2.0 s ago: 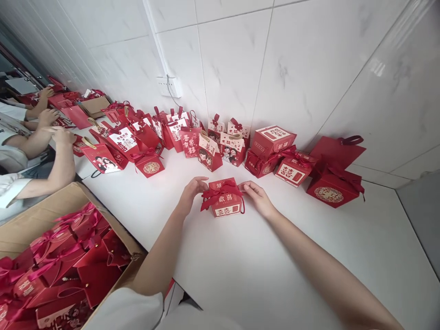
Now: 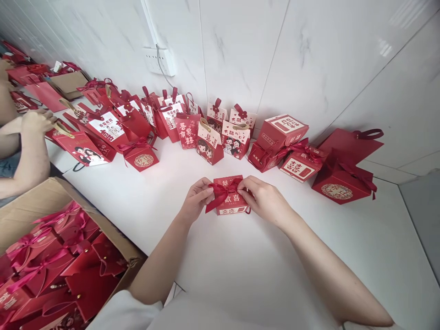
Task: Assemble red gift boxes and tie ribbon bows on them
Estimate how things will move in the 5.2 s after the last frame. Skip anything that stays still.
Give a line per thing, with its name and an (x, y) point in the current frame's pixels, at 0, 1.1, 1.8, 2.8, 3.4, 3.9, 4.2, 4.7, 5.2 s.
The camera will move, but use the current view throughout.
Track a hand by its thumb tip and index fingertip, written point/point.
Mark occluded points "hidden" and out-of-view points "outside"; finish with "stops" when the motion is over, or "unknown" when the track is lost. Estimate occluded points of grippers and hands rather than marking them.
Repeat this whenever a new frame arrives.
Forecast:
red gift box with ribbon bow and cream label: (230, 195) (227, 196) (227, 202) (223, 200) (221, 200) (222, 200) (222, 199) (230, 205) (233, 206)
left hand: (213, 188)/(211, 190) (205, 191)/(203, 185) (210, 201)/(213, 192) (206, 186)/(198, 195) (202, 187)/(203, 182) (219, 196)/(222, 192) (217, 196)/(219, 194) (221, 201)/(224, 190) (218, 201)/(218, 199)
right hand: (244, 190)/(241, 193) (242, 192)/(240, 195) (240, 196)/(240, 200) (238, 197)/(240, 203) (243, 198)/(241, 204) (241, 199)/(239, 203) (244, 199)/(243, 205) (253, 203)/(257, 203) (242, 194)/(244, 197)

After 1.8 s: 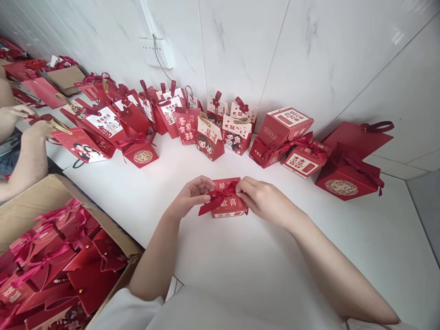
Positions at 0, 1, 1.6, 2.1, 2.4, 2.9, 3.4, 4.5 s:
left hand: (209, 197)/(212, 188) (206, 182)/(197, 192) (202, 183)/(202, 179) (219, 192)/(222, 188) (217, 193)/(219, 190) (221, 197)/(223, 187) (217, 197)/(218, 195) (219, 193)/(210, 200)
right hand: (240, 192)/(241, 196) (238, 194)/(241, 199) (243, 194)/(241, 201) (241, 196)/(239, 200) (245, 196)/(243, 201) (253, 199)/(258, 200) (243, 190)/(245, 193) (246, 187)/(250, 183)

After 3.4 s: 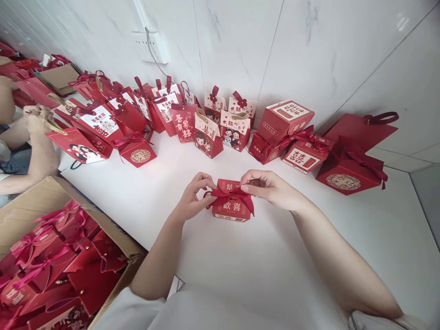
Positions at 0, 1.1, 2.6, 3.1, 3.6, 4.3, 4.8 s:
left hand: (216, 196)/(216, 194) (217, 191)/(208, 199) (221, 203)/(211, 221) (220, 208)/(211, 213) (221, 191)/(219, 197) (224, 210)/(207, 220) (213, 197)/(208, 203)
right hand: (241, 188)/(244, 191) (244, 184)/(249, 180) (241, 198)/(240, 202) (243, 197)/(244, 199) (237, 196)/(236, 198) (242, 201)/(243, 201) (245, 195)/(242, 193)

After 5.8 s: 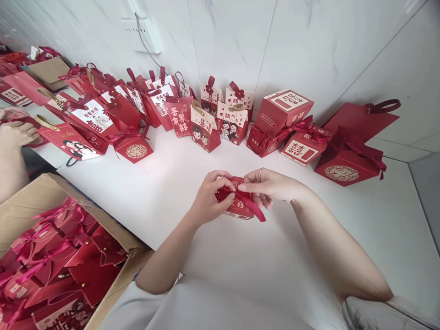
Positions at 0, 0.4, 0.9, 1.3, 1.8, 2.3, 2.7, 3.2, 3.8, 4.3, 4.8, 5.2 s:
red gift box with ribbon bow and cream label: (237, 199) (238, 199) (237, 199) (235, 198) (237, 199) (236, 200) (236, 200) (234, 201) (232, 199) (231, 193) (232, 190) (233, 187)
left hand: (231, 194)/(235, 192) (235, 191)/(234, 193) (236, 193)/(234, 191) (226, 185)/(227, 185) (233, 194)/(235, 194) (232, 196)/(234, 196) (231, 197)/(232, 194) (222, 197)/(216, 199) (219, 188)/(209, 200) (220, 185)/(207, 194) (216, 179)/(211, 194) (217, 177)/(215, 189)
right hand: (238, 185)/(247, 195) (238, 184)/(246, 194) (241, 187)/(253, 196) (243, 184)/(254, 195) (245, 190)/(255, 197) (250, 190)/(259, 197) (246, 190)/(256, 198) (249, 191)/(255, 199) (246, 187)/(255, 196) (242, 184)/(251, 192) (244, 178)/(253, 188) (247, 171)/(252, 180)

